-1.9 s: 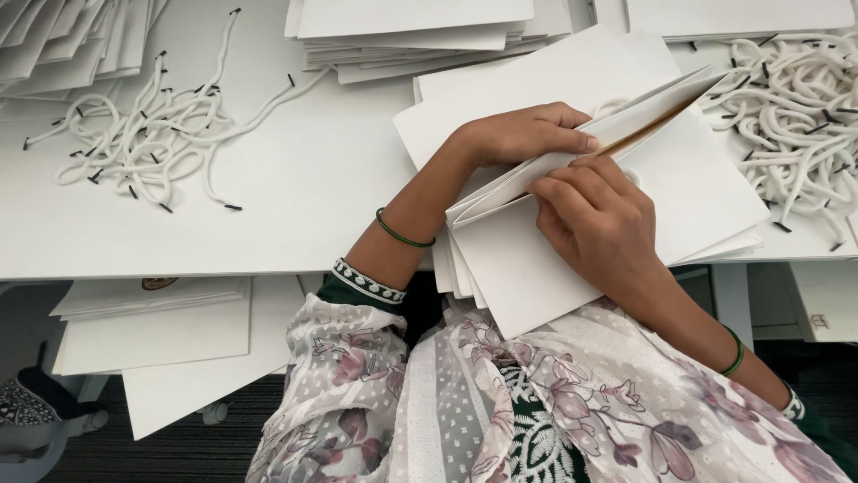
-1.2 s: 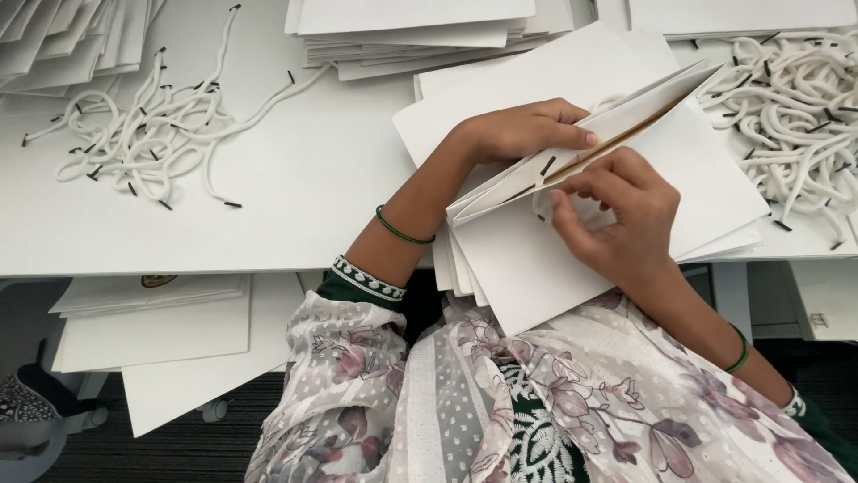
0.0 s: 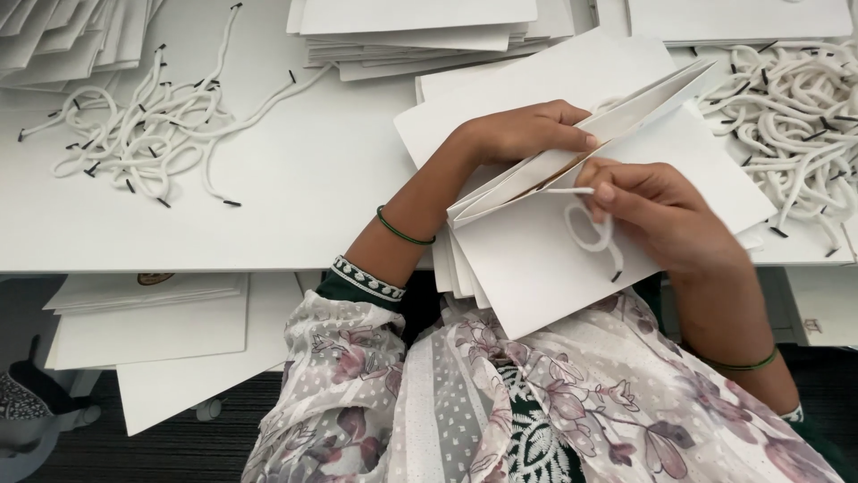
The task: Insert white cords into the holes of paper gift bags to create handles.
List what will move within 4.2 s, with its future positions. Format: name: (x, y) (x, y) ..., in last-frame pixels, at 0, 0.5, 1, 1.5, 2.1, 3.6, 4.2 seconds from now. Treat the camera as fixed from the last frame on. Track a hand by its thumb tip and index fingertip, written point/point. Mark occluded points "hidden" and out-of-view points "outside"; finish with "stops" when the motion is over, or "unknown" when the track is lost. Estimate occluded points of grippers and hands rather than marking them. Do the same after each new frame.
white cord with black tips: (590, 221) (664, 202) (731, 185) (664, 218) (655, 224) (639, 237) (634, 239)

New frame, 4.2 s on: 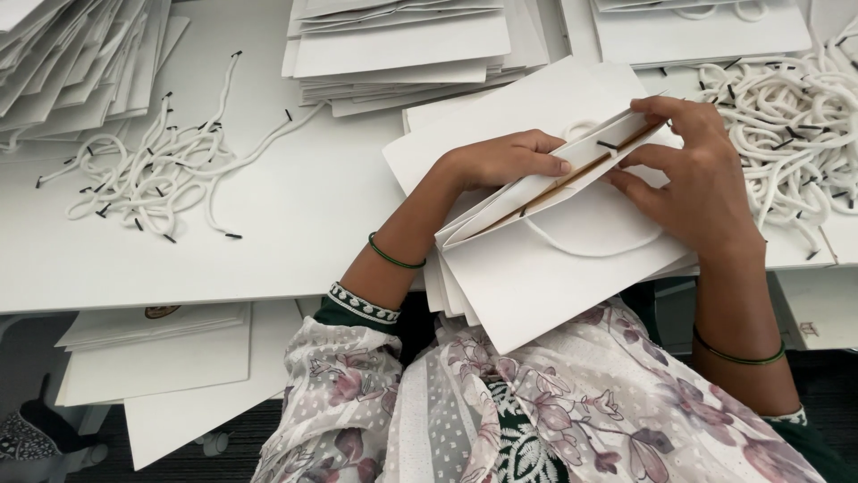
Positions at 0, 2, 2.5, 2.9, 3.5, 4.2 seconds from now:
white paper gift bag with round emblem: (542, 145) hidden outside outside outside outside
left hand: (569, 169)/(574, 164) (394, 6)/(440, 31) (404, 16)/(448, 46) (394, 21)/(449, 53) (391, 27)/(456, 61) (441, 39)/(493, 77)

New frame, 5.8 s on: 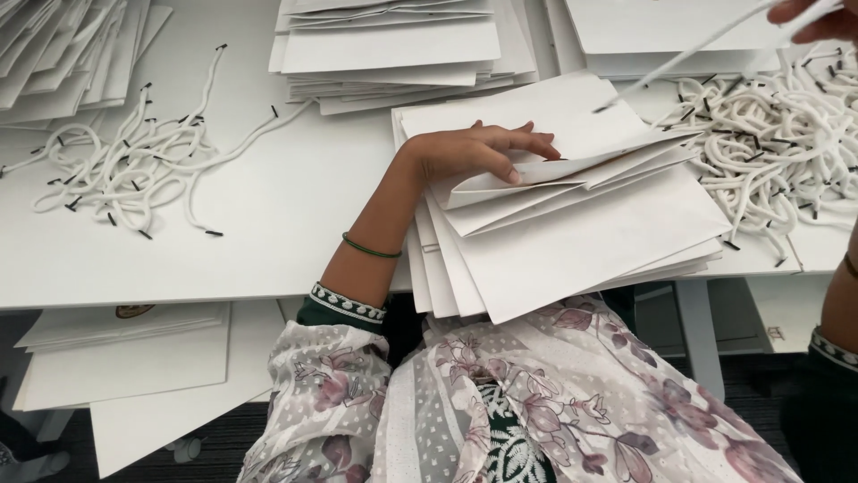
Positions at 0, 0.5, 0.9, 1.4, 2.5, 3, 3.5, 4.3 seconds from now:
white paper gift bag with round emblem: (552, 148) (539, 147) (549, 145) (540, 143) (528, 148) (539, 152) stops
white cord with black tips: (717, 36) (612, 168) (630, 173) (629, 175) (622, 219) (612, 225) (601, 232) (608, 227)
left hand: (513, 189)/(554, 154) (507, 179)/(546, 159) (505, 182)/(547, 158) (500, 188)/(545, 159) (499, 192)/(535, 144) (498, 196)/(547, 150) stops
right hand: (806, 42)/(795, 50) (655, 183)/(649, 149) (554, 252)/(544, 235) (558, 245)/(547, 236) (537, 176)/(520, 170) (515, 192)/(515, 182) (525, 200)/(520, 193) (526, 198)/(524, 181)

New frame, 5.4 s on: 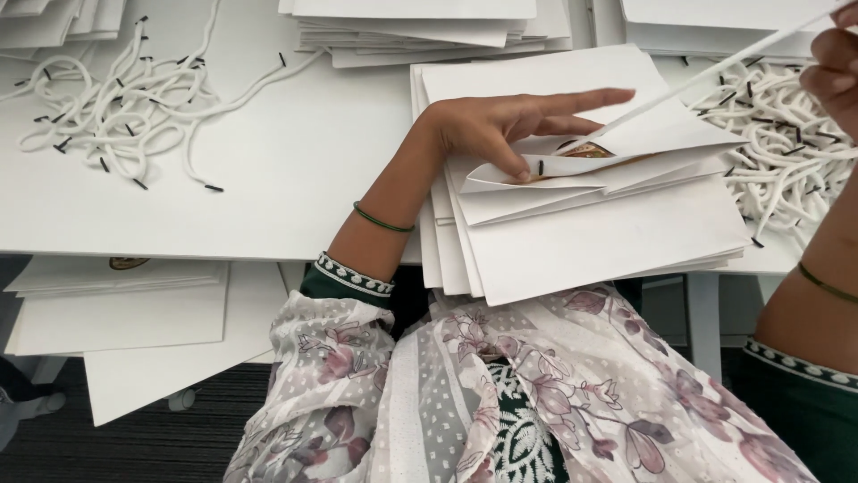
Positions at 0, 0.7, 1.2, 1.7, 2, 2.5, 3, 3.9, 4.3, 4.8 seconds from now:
white cord with black tips: hidden (657, 112) (712, 139) (639, 134) (636, 137) (647, 132) (647, 135) (617, 126) (630, 137) hidden
left hand: (514, 186)/(616, 109) (524, 178)/(595, 155) (527, 176)/(589, 154) (547, 169)/(594, 154) (545, 166)/(584, 156) (541, 164)/(582, 156) (540, 159)/(573, 152) (538, 164)/(579, 158) (541, 160)/(579, 153) (541, 171)/(594, 157)

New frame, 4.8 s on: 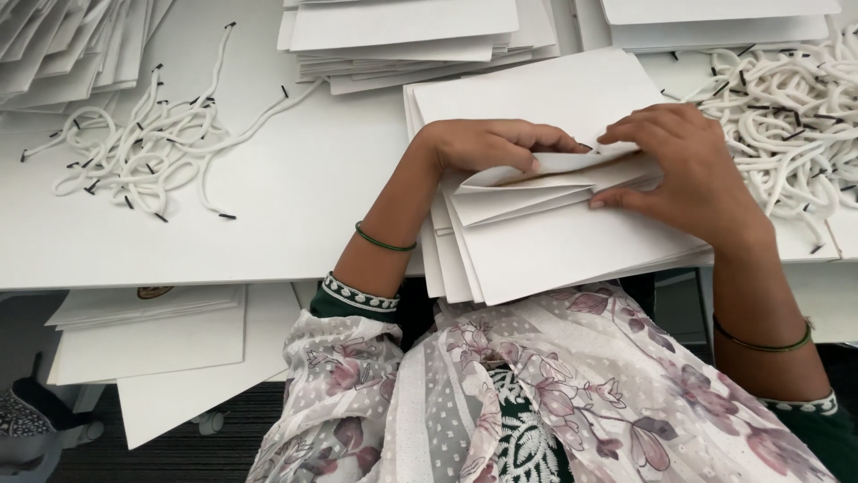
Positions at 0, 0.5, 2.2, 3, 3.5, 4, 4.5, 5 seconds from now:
white cord with black tips: hidden hidden (839, 72) (561, 243) (672, 189) (671, 190) (567, 253) (663, 198)
left hand: (528, 173)/(582, 155) (549, 173)/(578, 150) (584, 147)/(568, 145) (585, 142)/(575, 143) (587, 147)/(576, 146) stops
right hand: (598, 206)/(610, 142) (594, 166)/(596, 149) (840, 82)/(823, 68) (549, 198)/(554, 194) (545, 206)/(553, 206) (533, 209)/(551, 204) (535, 214)/(548, 209) (545, 203)/(542, 192)

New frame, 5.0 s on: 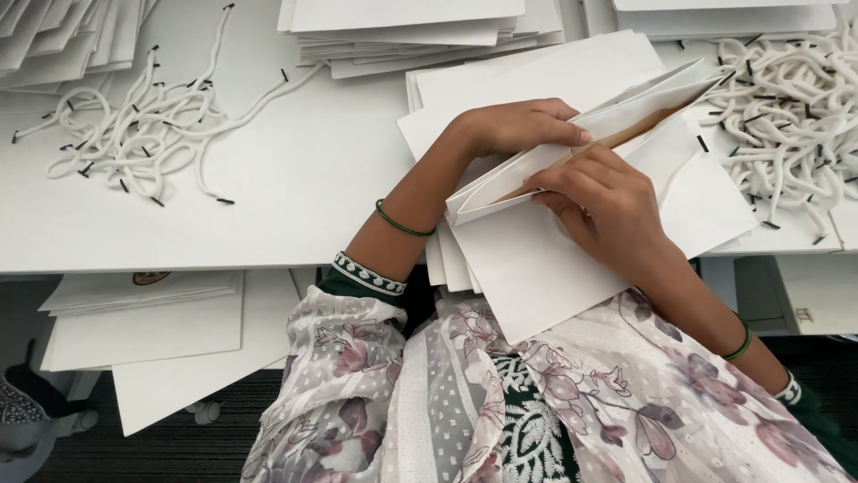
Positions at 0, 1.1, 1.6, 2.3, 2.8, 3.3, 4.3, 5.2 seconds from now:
white cord with black tips: (664, 185) (743, 130) (664, 171) (601, 204) (592, 205) (592, 207) (589, 208) (597, 204)
right hand: (545, 190)/(542, 178) (794, 148)/(751, 186) unknown

